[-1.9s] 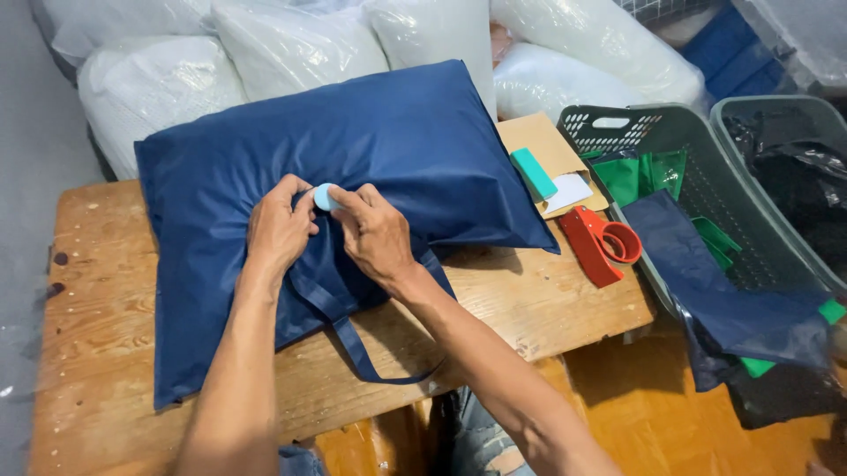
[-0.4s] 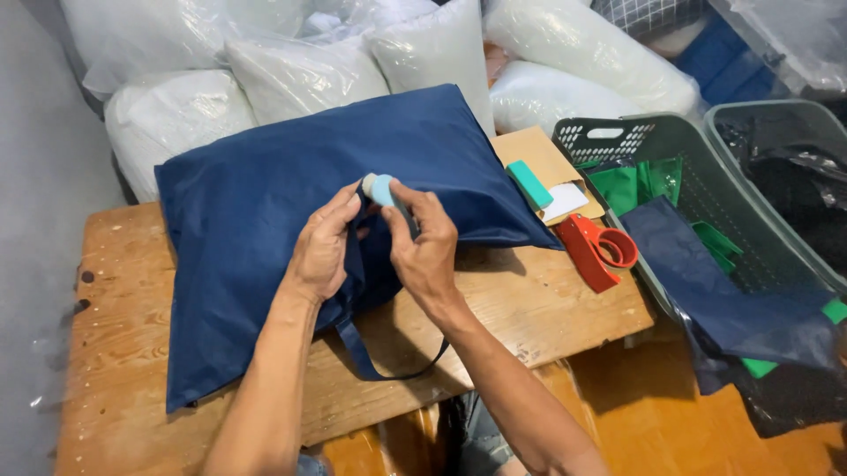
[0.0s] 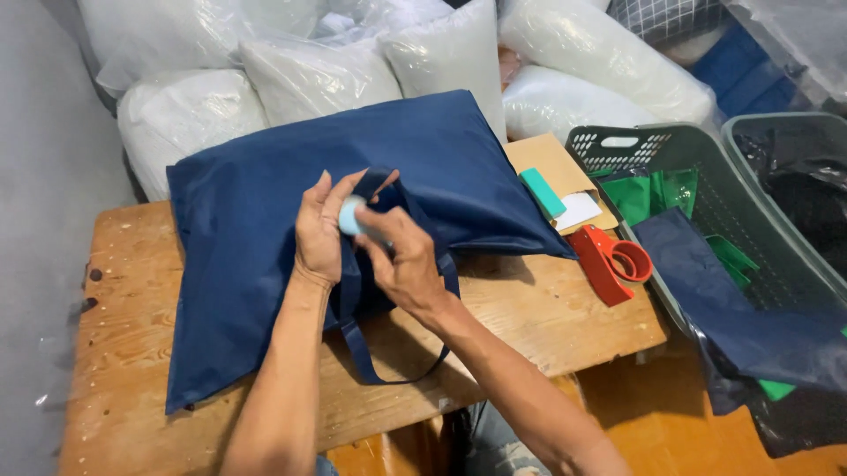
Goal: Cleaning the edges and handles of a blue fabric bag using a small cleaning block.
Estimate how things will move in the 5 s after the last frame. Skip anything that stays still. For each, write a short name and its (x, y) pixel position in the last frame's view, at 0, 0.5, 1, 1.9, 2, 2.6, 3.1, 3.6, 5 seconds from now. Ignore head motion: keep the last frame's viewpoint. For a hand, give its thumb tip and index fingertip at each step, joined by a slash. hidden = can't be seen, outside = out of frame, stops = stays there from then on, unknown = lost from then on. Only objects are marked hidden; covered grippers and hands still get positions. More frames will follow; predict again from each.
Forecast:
navy fabric pillow bag with clear front: (347, 218) (344, 220) (338, 220) (333, 214) (331, 217) (331, 217) (329, 220) (324, 222) (331, 240)
small light blue cleaning brush: (353, 217) (359, 212) (334, 270) (310, 277) (306, 266) (331, 318) (387, 284) (385, 299) (485, 367)
left hand: (323, 173)/(380, 166) (357, 183)/(373, 164) (343, 180)/(359, 165) (324, 177)/(336, 179) (326, 178)/(339, 178) (316, 177)/(330, 181) (311, 179)/(325, 183) (318, 186)/(330, 187) (293, 235)/(243, 279)
right hand: (356, 236)/(356, 211) (365, 226)/(363, 201) (345, 281)/(336, 260) (320, 287)/(317, 282) (321, 273)/(309, 262) (345, 331)/(334, 315) (399, 296)/(389, 282) (394, 313)/(393, 292) (495, 387)/(480, 382)

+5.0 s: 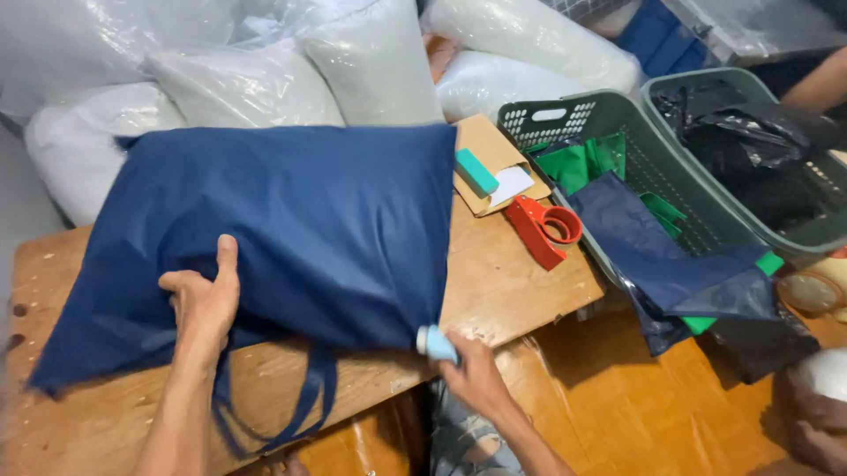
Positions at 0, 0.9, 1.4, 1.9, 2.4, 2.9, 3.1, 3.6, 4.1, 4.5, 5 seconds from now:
navy fabric pillow bag with clear front: (271, 241) (307, 177) (301, 188) (307, 186) (287, 184) (294, 184) (290, 191) (295, 190) (294, 196) (292, 198) (283, 198)
small light blue cleaning brush: (435, 344) (345, 293) (335, 332) (304, 345) (277, 365) (271, 372) (343, 317) (359, 313) (387, 305) (395, 308) (421, 297)
left hand: (228, 240)/(185, 290) (231, 222)/(189, 209) (236, 370)/(244, 369) (246, 379)/(249, 373) (248, 363)/(253, 362) (247, 379)/(254, 378) (236, 379)/(249, 372) (259, 359)/(273, 366) (281, 345)/(299, 348) (314, 333)/(326, 346) (344, 315)/(366, 325)
right hand: (447, 361)/(432, 359) (339, 312)/(355, 291) (323, 354)/(346, 321) (316, 361)/(308, 347) (290, 383)/(284, 363) (286, 395)/(276, 376) (355, 333)/(351, 317) (368, 331)/(367, 312) (389, 322)/(390, 302) (400, 326)/(403, 307) (422, 317)/(424, 291)

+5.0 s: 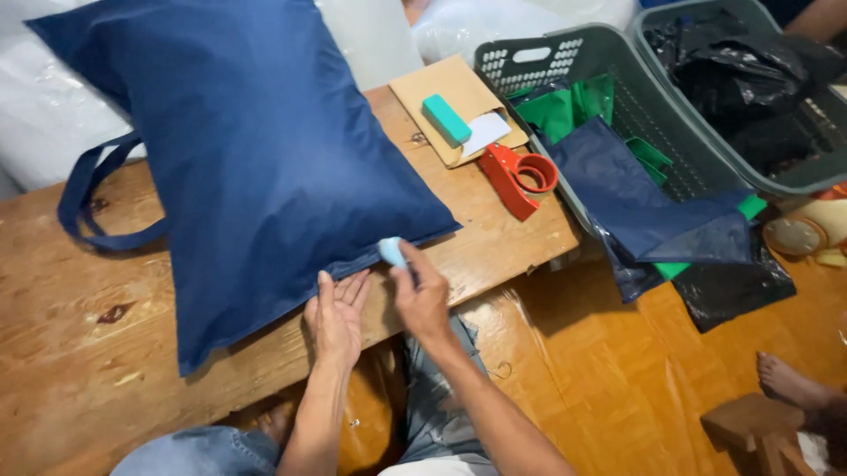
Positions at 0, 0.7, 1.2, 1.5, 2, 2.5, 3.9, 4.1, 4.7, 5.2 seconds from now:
navy fabric pillow bag with clear front: (245, 152) (261, 154) (252, 155) (257, 150) (272, 143) (315, 87) (244, 167) (262, 163) (259, 183) (266, 181)
small light blue cleaning brush: (393, 251) (457, 236) (453, 232) (459, 236) (430, 215) hidden hidden hidden (397, 261) (248, 376)
left hand: (318, 272)/(343, 281) (385, 248)/(401, 263) (411, 240)/(432, 237) (412, 242)/(422, 252) (226, 287)/(227, 290) (332, 188)/(323, 135) (243, 267)/(197, 287) (207, 260)/(183, 274) (167, 409)/(192, 396) (183, 412)/(193, 403)
right hand: (395, 271)/(396, 245) (459, 254)/(464, 230) (458, 249)/(459, 227) (462, 249)/(463, 228) (400, 237)/(431, 203) (313, 265)/(309, 276) (376, 211)/(376, 171) (384, 211)/(409, 172) (401, 281)/(411, 255) (265, 394)/(256, 361)

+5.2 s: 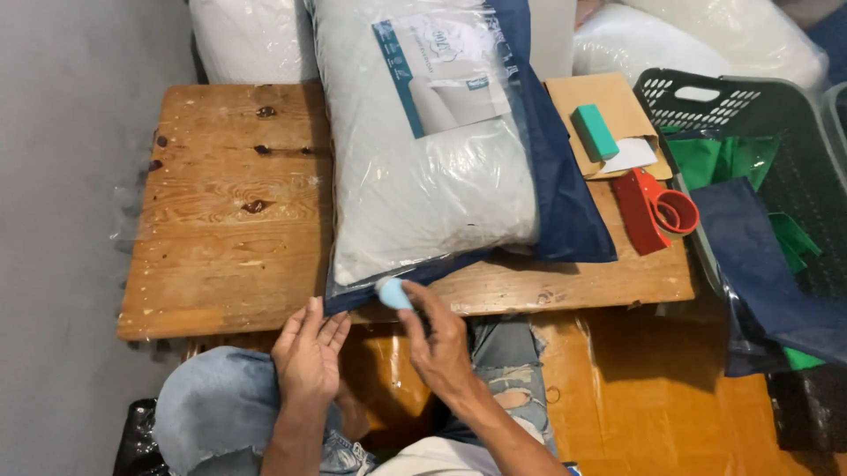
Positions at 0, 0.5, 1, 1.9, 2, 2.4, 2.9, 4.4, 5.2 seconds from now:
navy fabric pillow bag with clear front: (437, 132) (429, 133) (425, 136) (429, 146) (423, 144) (426, 142) (423, 145) (419, 158) (418, 156)
small light blue cleaning brush: (394, 294) (385, 287) (404, 282) (406, 287) (390, 294) (401, 289) (412, 288) (515, 275) (573, 277)
left hand: (311, 308)/(317, 305) (315, 310)/(315, 301) (309, 310)/(319, 309) (332, 309)/(355, 307) (336, 305)/(362, 316) (344, 299)/(359, 306) (383, 283)/(400, 289) (464, 267)/(481, 274) (511, 267)/(528, 275)
right hand: (404, 314)/(405, 283) (397, 306)/(390, 280) (413, 303)/(411, 276) (418, 312)/(410, 283) (404, 316)/(399, 287) (412, 311)/(407, 283) (428, 314)/(421, 282) (520, 299)/(522, 272) (569, 295)/(577, 271)

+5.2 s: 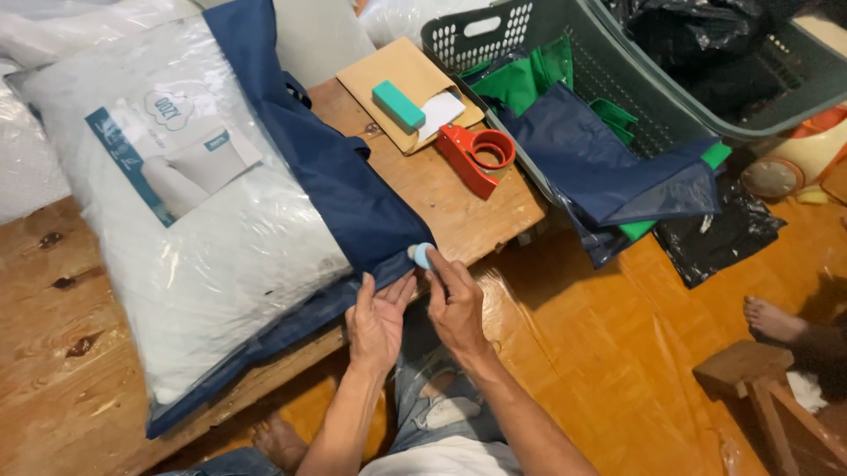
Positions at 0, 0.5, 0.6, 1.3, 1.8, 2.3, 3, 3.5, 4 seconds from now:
navy fabric pillow bag with clear front: (212, 212) (209, 209) (210, 211) (214, 212) (198, 223) (210, 212) (217, 177) (210, 187) (209, 186)
small light blue cleaning brush: (423, 257) (415, 271) (434, 259) (434, 261) (363, 220) (313, 325) (275, 313) (274, 299) (249, 312)
left hand: (368, 271)/(389, 270) (382, 262)/(413, 259) (381, 263)/(417, 259) (351, 305)/(375, 308) (238, 388)/(234, 386) (134, 314)/(95, 318) (98, 257)/(33, 232) (233, 277)/(160, 224) (234, 281)/(158, 225)
right hand: (429, 274)/(424, 249) (422, 292)/(414, 269) (445, 277)/(440, 254) (440, 281)/(438, 256) (354, 234)/(352, 209) (322, 341)/(312, 333) (274, 342)/(283, 302) (283, 306)/(283, 289) (258, 315)/(269, 317)

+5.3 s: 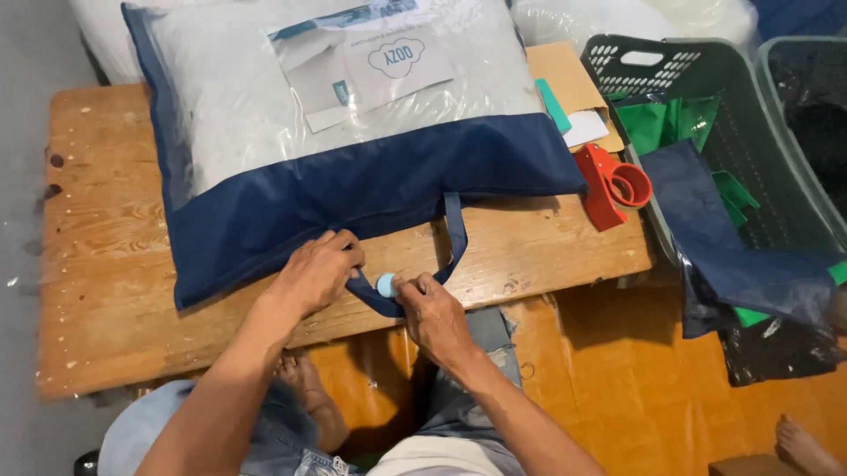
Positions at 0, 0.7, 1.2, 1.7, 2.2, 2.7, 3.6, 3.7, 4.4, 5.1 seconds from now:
small light blue cleaning brush: (388, 284) (385, 265) (382, 265) (404, 269) (409, 269) (414, 265) (409, 277) (411, 263) (426, 261) (442, 227)
left hand: (349, 274)/(354, 271) (361, 258)/(358, 263) (361, 255)/(354, 256) (374, 269)/(375, 258) (374, 294)/(372, 292) (390, 301)/(394, 282) (400, 319)/(404, 307) (404, 320)/(405, 313) (443, 318)/(416, 309) (433, 303)/(421, 303)
right hand: (400, 294)/(394, 289) (395, 281)/(392, 262) (394, 279)/(382, 263) (416, 280)/(404, 268) (419, 278)/(412, 267) (425, 274)/(416, 260) (420, 285)/(411, 275) (428, 271)/(414, 263) (439, 269)/(427, 258) (456, 228)/(450, 225)

